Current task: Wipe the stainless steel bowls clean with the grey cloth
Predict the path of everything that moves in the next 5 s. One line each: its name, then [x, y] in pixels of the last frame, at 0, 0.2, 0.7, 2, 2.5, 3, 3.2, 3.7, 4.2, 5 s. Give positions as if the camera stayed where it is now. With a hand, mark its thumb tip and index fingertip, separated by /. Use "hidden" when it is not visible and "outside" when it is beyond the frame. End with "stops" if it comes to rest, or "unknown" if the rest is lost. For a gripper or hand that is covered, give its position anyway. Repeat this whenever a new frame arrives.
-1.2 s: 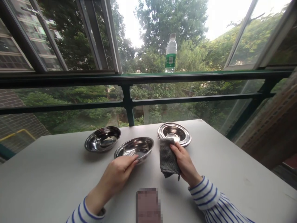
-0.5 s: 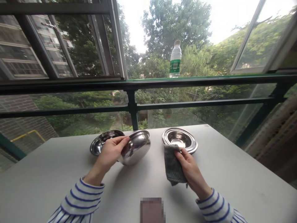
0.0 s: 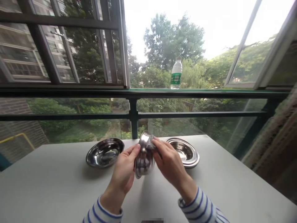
stainless steel bowl: [144, 155] [140, 148] [138, 153] [140, 154] [139, 156] [138, 153] [141, 156] [138, 155] stops
grey cloth: [151, 145] [140, 152] [141, 145] [144, 142] [143, 146] [137, 156] [147, 143] [141, 152] [134, 156] [138, 154]
left hand: [143, 146]/[146, 145] [140, 142]/[142, 140] [139, 141]/[141, 142] [141, 142]/[144, 140] [140, 142]/[144, 143] [138, 140]/[142, 144] [140, 140]/[144, 149] [138, 139]/[142, 142] [137, 140]/[140, 143] [134, 139]/[141, 144]
right hand: [156, 150]/[151, 140] [145, 162]/[141, 148] [145, 153]/[139, 143] [148, 151]/[141, 139] [148, 153]/[142, 143] [145, 162]/[137, 152] [150, 151]/[145, 140] [148, 159]/[140, 150] [144, 163]/[136, 155] [145, 161]/[138, 151]

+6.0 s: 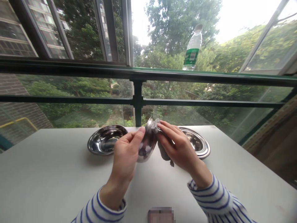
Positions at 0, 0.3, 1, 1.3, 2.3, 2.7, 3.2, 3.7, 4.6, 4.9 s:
stainless steel bowl: [148, 142] [146, 140] [150, 142] [151, 142] [145, 144] [142, 142] [147, 146] [147, 148] [141, 142] [143, 141]
grey cloth: [161, 142] [159, 141] [161, 131] [162, 134] [146, 142] [139, 146] [155, 132] [157, 133] [140, 144] [146, 138]
left hand: [145, 129]/[147, 137] [144, 128]/[147, 136] [148, 131]/[151, 136] [150, 131]/[153, 132] [146, 129]/[149, 136] [140, 126]/[142, 132] [149, 132]/[150, 143] [149, 132]/[151, 139] [138, 126]/[139, 130] [140, 127]/[142, 129]
right hand: [160, 136]/[154, 125] [159, 138]/[153, 126] [163, 136]/[157, 125] [163, 135]/[157, 123] [154, 149]/[146, 139] [148, 156]/[139, 146] [160, 140]/[153, 129] [160, 140]/[153, 129] [147, 157]/[139, 149] [153, 148]/[147, 137]

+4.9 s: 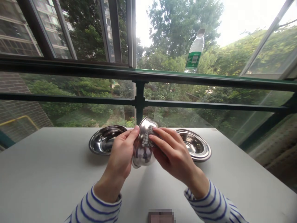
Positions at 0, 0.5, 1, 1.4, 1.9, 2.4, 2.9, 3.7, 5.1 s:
stainless steel bowl: [145, 142] [146, 144] [146, 143] [147, 143] [147, 143] [146, 145] [145, 143] [143, 142] [152, 147]
grey cloth: [148, 139] [147, 140] [146, 142] [147, 142] [148, 141] [148, 141] [149, 141] [142, 147] [164, 134]
left hand: [143, 128]/[144, 130] [144, 129]/[148, 132] [145, 130]/[150, 133] [146, 129]/[150, 135] [146, 128]/[147, 141] [146, 129]/[147, 137] [143, 128]/[146, 133] [143, 128]/[147, 132] [153, 134]/[155, 145]
right hand: [155, 150]/[149, 139] [152, 153]/[146, 142] [153, 152]/[147, 142] [156, 150]/[148, 141] [157, 150]/[149, 141] [157, 149]/[149, 140] [156, 151]/[148, 141] [153, 156]/[143, 148] [166, 140]/[159, 129]

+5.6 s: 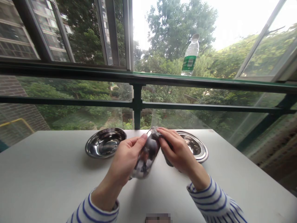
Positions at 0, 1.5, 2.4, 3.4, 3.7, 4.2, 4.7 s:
stainless steel bowl: [146, 154] [141, 155] [144, 150] [143, 148] [139, 144] [148, 146] [147, 150]
grey cloth: [164, 147] [147, 143] [139, 152] [149, 140] [149, 137] [159, 133] [154, 139]
left hand: [148, 135]/[150, 148] [145, 135]/[147, 140] [133, 131]/[135, 134] [135, 131]/[137, 135] [139, 130]/[140, 136] [146, 134]/[149, 141] [149, 136]/[152, 142]
right hand: [161, 141]/[154, 131] [155, 155]/[145, 144] [145, 170]/[135, 160] [155, 149]/[148, 139] [155, 146]/[149, 136] [162, 140]/[156, 130] [159, 145]/[153, 135]

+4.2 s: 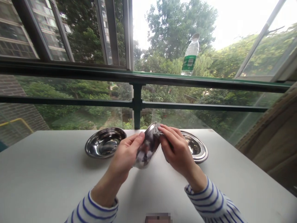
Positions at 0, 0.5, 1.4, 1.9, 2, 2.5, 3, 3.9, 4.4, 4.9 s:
stainless steel bowl: [148, 146] [147, 149] [146, 150] [144, 152] [146, 150] [144, 148] [143, 146] [141, 154] [142, 152] [144, 151]
grey cloth: [159, 133] [154, 139] [169, 149] [145, 144] [156, 133] [153, 132] [150, 138] [146, 142] [151, 139] [160, 133]
left hand: [146, 134]/[149, 140] [149, 136]/[152, 141] [143, 133]/[142, 144] [144, 134]/[145, 141] [142, 133]/[144, 141] [135, 130]/[138, 134] [141, 131]/[144, 135] [147, 135]/[150, 139] [148, 137]/[151, 141] [146, 138]/[150, 140]
right hand: [162, 140]/[156, 129] [159, 145]/[153, 134] [165, 133]/[159, 128] [153, 155]/[143, 144] [160, 141]/[153, 130] [157, 143]/[151, 131] [155, 147]/[148, 136] [153, 153]/[144, 142] [157, 145]/[150, 135] [162, 139]/[156, 129]

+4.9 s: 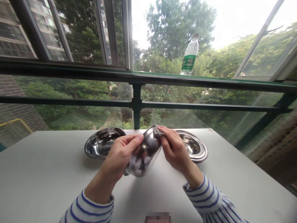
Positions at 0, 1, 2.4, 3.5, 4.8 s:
stainless steel bowl: [144, 151] [147, 150] [145, 140] [146, 142] [149, 138]
grey cloth: [160, 133] [164, 136] [144, 147] [142, 147] [144, 143]
left hand: [146, 138]/[150, 140] [147, 138]/[151, 139] [134, 129]/[135, 131] [139, 133]/[140, 131] [141, 134]/[144, 129]
right hand: [162, 139]/[156, 129] [166, 135]/[160, 127] [145, 160]/[136, 154] [146, 158]/[142, 142] [149, 155]/[142, 141]

